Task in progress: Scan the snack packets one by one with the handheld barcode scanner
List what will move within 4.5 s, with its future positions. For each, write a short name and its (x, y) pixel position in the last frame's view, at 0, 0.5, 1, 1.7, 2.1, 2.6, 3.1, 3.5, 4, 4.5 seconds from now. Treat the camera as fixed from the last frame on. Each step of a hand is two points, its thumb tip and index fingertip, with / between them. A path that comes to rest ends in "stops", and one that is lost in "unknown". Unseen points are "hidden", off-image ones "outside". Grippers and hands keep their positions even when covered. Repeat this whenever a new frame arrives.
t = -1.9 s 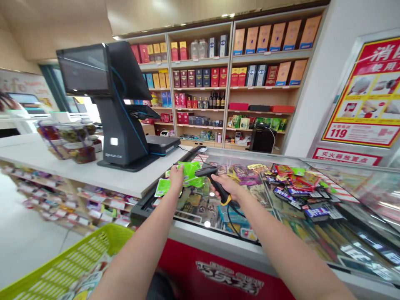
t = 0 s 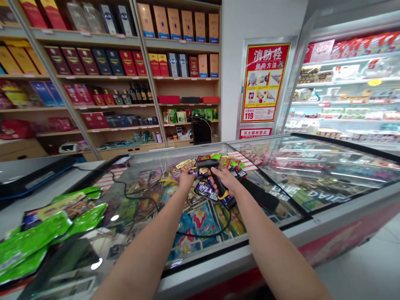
black and yellow barcode scanner: (215, 173) (213, 179) (214, 179) (190, 184) (125, 209) (55, 255) (111, 214) (193, 177) (219, 163) (210, 171)
black and purple snack packet: (199, 173) (183, 167) (186, 168) (151, 175) (55, 218) (25, 273) outside stops
small red snack packet: hidden (200, 161) (200, 161) hidden hidden hidden hidden hidden (201, 160) (178, 164)
left hand: (195, 176)/(193, 171) (173, 170)/(173, 170) (176, 169)/(176, 168) (139, 176)/(141, 175) (33, 220)/(38, 218) outside (62, 214)/(62, 210) (175, 175)/(174, 175) (204, 163)/(198, 165) (176, 168)/(178, 169)
right hand: (209, 167)/(211, 176) (206, 172)/(209, 179) (208, 172)/(208, 178) (181, 178)/(185, 186) (112, 204)/(122, 210) (30, 258)/(49, 259) (96, 214)/(107, 217) (187, 170)/(190, 179) (214, 157)/(216, 164) (204, 166)/(207, 174)

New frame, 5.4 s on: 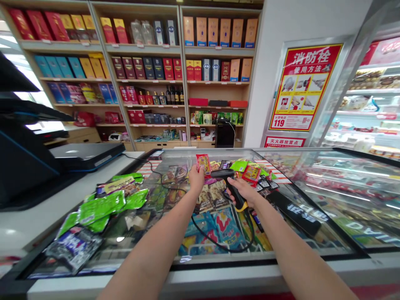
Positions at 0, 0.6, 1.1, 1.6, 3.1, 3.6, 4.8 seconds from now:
black and yellow barcode scanner: (232, 185) (174, 186) (154, 191) (207, 179) (229, 182) (204, 182) (185, 187)
small red snack packet: (203, 163) (139, 172) (124, 188) (125, 192) stops
yellow-topped peanut snack packet: (214, 166) (214, 166) (214, 166) hidden (203, 166) (174, 168) (146, 201)
left hand: (200, 167)/(202, 170) (138, 173)/(139, 174) (123, 179)/(119, 174) (189, 169)/(184, 167) (198, 167)/(196, 166) (172, 168)/(170, 166) (163, 175)/(162, 172)
right hand: (224, 178)/(227, 185) (164, 180)/(170, 187) (142, 185)/(149, 192) (201, 171)/(203, 180) (221, 175)/(225, 182) (198, 175)/(201, 184) (179, 179)/(181, 187)

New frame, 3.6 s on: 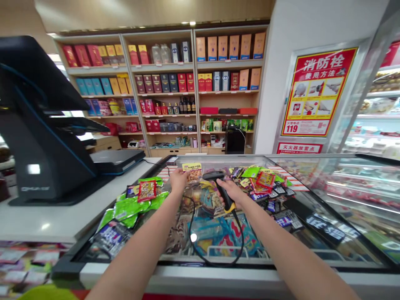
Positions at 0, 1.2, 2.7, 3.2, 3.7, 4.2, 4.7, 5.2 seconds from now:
black and yellow barcode scanner: (221, 186) (203, 189) (262, 185) (257, 189) (256, 193) (209, 193) (164, 204) (183, 198)
yellow-topped peanut snack packet: (193, 172) (169, 201) (153, 226) stops
black and purple snack packet: hidden hidden (240, 175) (221, 173) (225, 175) (177, 185) (134, 205) (135, 215)
left hand: (189, 172)/(187, 171) (182, 179)/(181, 176) (237, 191)/(234, 187) (216, 172)/(213, 173) (216, 172)/(213, 173) (173, 182)/(169, 181) (131, 201)/(124, 197) (153, 189)/(150, 182)
right hand: (215, 179)/(218, 187) (197, 182)/(200, 190) (258, 177)/(258, 188) (251, 181)/(255, 197) (249, 184)/(251, 196) (203, 186)/(207, 195) (156, 200)/(163, 206) (175, 190)/(179, 198)

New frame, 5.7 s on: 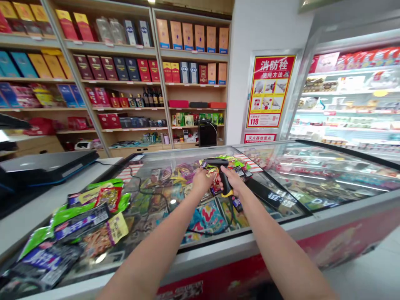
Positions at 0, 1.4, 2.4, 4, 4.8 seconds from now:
black and yellow barcode scanner: (222, 173) (232, 183) (139, 201) (228, 176) (228, 179)
red snack packet: (211, 173) (206, 164) (91, 198) (79, 215) (79, 215)
red snack packet: hidden hidden (196, 185) (204, 165) (201, 163)
left hand: (212, 176)/(210, 176) (201, 166)/(199, 169) (84, 202)/(83, 208) (201, 169)/(200, 169) (200, 166)/(201, 166)
right hand: (219, 166)/(220, 176) (226, 177)/(226, 182) (128, 196)/(138, 200) (223, 169)/(226, 175) (222, 172)/(225, 180)

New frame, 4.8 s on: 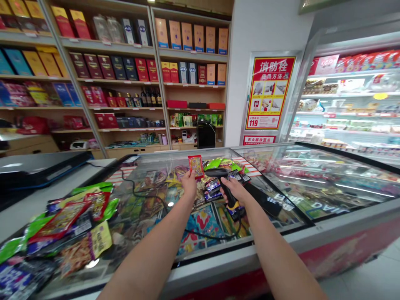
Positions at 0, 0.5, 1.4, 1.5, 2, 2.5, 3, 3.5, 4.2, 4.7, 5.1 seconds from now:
black and yellow barcode scanner: (224, 184) (201, 186) (105, 212) (109, 211) (176, 186) (232, 184) (242, 182) (219, 183) (222, 187) (206, 188) (157, 194)
red snack packet: (196, 167) (161, 171) (63, 218) (64, 220) (60, 212) stops
black and purple snack packet: hidden hidden (216, 190) (216, 190) (216, 190) (216, 185) (224, 181) (190, 174) (192, 175) (170, 177) (116, 192)
left hand: (195, 169)/(196, 170) (162, 175)/(165, 177) (65, 215)/(58, 208) (64, 216)/(58, 208) (159, 194)/(158, 188) (230, 205)/(226, 203) (223, 193)/(221, 190) (187, 171)/(185, 173) (187, 173)/(186, 175) (166, 175)/(165, 178) (108, 190)/(108, 196)
right hand: (218, 177)/(221, 185) (194, 182)/(199, 189) (88, 211)/(103, 213) (93, 209)/(107, 212) (168, 180)/(173, 187) (227, 174)/(227, 186) (238, 174)/(237, 183) (212, 175)/(216, 182) (214, 181)/(220, 188) (199, 181)/(204, 190) (147, 189)/(154, 196)

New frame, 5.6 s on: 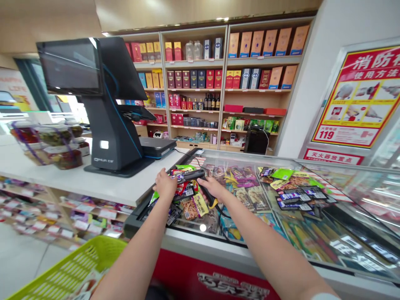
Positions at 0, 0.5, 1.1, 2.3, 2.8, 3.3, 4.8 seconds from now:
black and yellow barcode scanner: (201, 183) (225, 180) (302, 185) (296, 190) (275, 187) (226, 181) (297, 181)
black and purple snack packet: (290, 197) (290, 197) (285, 189) (264, 171) (241, 167) (187, 169) (193, 171)
left hand: (176, 176)/(168, 170) (199, 170)/(194, 164) (286, 195)/(273, 187) (247, 167)/(246, 168) (226, 165)/(224, 166) (175, 166)/(173, 167) (273, 194)/(271, 191)
right hand: (195, 178)/(200, 185) (218, 174)/(223, 180) (297, 177)/(296, 187) (291, 183)/(291, 191) (270, 180)/(270, 188) (220, 174)/(223, 181) (294, 171)/(292, 182)

